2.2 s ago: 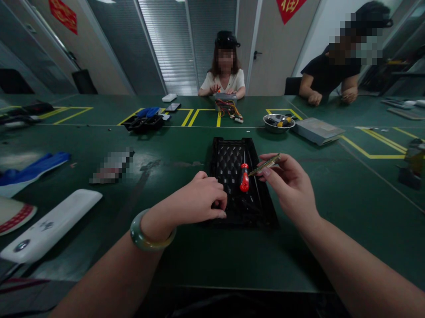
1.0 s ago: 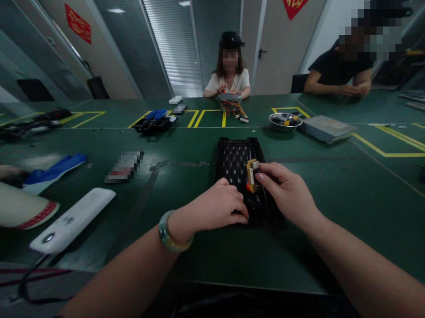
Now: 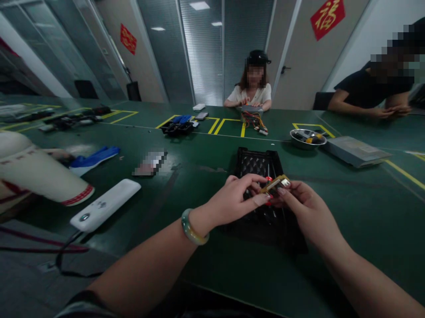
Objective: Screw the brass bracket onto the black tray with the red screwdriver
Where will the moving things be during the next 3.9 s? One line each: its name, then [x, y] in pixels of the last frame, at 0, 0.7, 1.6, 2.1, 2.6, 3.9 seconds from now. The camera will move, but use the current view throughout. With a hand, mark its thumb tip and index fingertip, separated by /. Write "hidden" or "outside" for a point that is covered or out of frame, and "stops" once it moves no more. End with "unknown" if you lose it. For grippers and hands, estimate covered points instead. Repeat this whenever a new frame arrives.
brass bracket: [274, 185] [259, 201] [246, 230] [247, 230] [251, 232] [251, 232]
left hand: [265, 195]/[268, 183] [253, 195]/[263, 188] [249, 181]/[252, 177] [250, 185]/[253, 177] stops
right hand: [278, 188]/[279, 188] [267, 203]/[267, 199] [255, 225]/[256, 229] [256, 227]/[256, 231] [264, 217]/[261, 218] [282, 236]/[278, 245]

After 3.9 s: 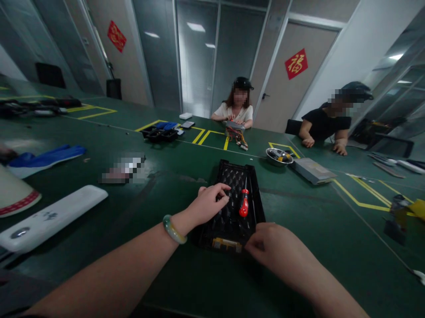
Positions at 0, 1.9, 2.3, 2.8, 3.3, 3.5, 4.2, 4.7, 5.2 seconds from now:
right hand: [252, 246]/[248, 255] [258, 247]/[253, 257] [256, 249]/[250, 258] [255, 249]/[250, 251] [256, 250]/[248, 249] [255, 253]/[249, 248] [252, 253]/[250, 253] [253, 247]/[251, 247] [248, 194]/[247, 200]

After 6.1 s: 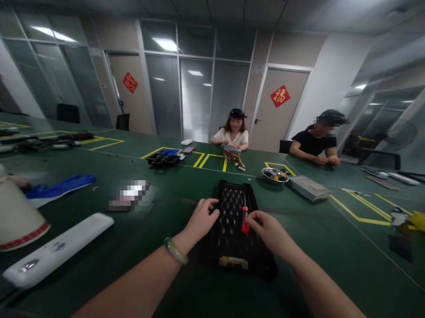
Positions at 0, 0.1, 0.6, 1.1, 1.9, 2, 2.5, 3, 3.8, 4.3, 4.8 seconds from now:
right hand: [247, 219]/[247, 225] [245, 223]/[246, 227] [231, 242]/[230, 245] [221, 249]/[222, 253] [221, 251]/[221, 254] [222, 251]/[220, 255] [256, 231]/[250, 233] [247, 238]/[242, 240] [248, 228]/[246, 228] [251, 227]/[238, 220] [250, 223]/[241, 215]

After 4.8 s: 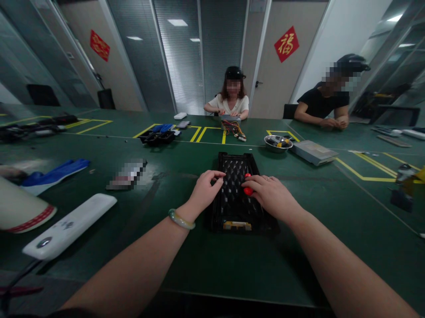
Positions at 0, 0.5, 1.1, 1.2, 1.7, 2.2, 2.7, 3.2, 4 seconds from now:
red and black screwdriver: [248, 184] [276, 178] [280, 173] [281, 177] [259, 189] [261, 188] [253, 189] stops
left hand: [221, 179]/[225, 176] [221, 180]/[225, 176] [228, 188]/[226, 201] [229, 192]/[227, 204] [232, 200]/[228, 207] [232, 202]/[224, 211] [233, 205]/[224, 217] [233, 207]/[224, 217] [233, 210]/[222, 216]
right hand: [253, 190]/[243, 184] [283, 170]/[280, 154] [266, 177]/[265, 180] [267, 179]/[262, 182] [244, 196]/[241, 195] [245, 196]/[242, 194] [241, 197]/[240, 192] [239, 201]/[238, 192] [238, 203]/[240, 190]

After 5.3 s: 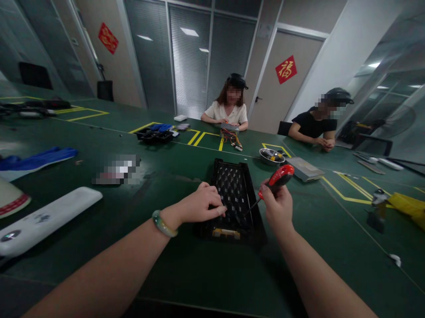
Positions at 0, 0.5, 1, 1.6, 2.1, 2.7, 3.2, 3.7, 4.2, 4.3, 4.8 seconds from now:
left hand: [226, 211]/[224, 219] [227, 209]/[228, 214] [229, 208]/[232, 205] [232, 207]/[234, 205] [231, 204]/[231, 207] [237, 212]/[236, 216] [241, 222]/[237, 224] [243, 230]/[239, 227] stops
right hand: [263, 185]/[263, 186] [257, 190]/[258, 188] [259, 185]/[260, 184] [273, 181]/[271, 181] [269, 181]/[267, 182] [266, 182]/[264, 183] stops

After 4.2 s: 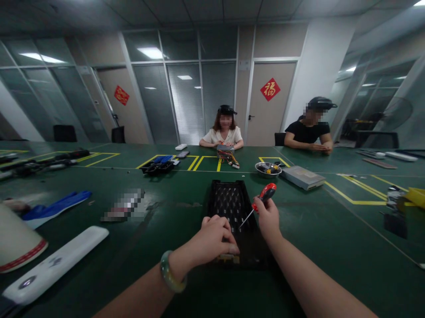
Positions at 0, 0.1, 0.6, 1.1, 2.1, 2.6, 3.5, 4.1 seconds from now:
red and black screwdriver: [262, 200] [262, 199] [261, 200] [261, 200] [261, 202] [266, 204] [279, 211] [270, 214]
left hand: [241, 253]/[237, 250] [241, 254]/[237, 251] [241, 255]/[237, 252] [241, 255]/[238, 251] [233, 252]/[240, 257] [235, 251]/[238, 254] [231, 242]/[238, 253] [231, 241]/[236, 252]

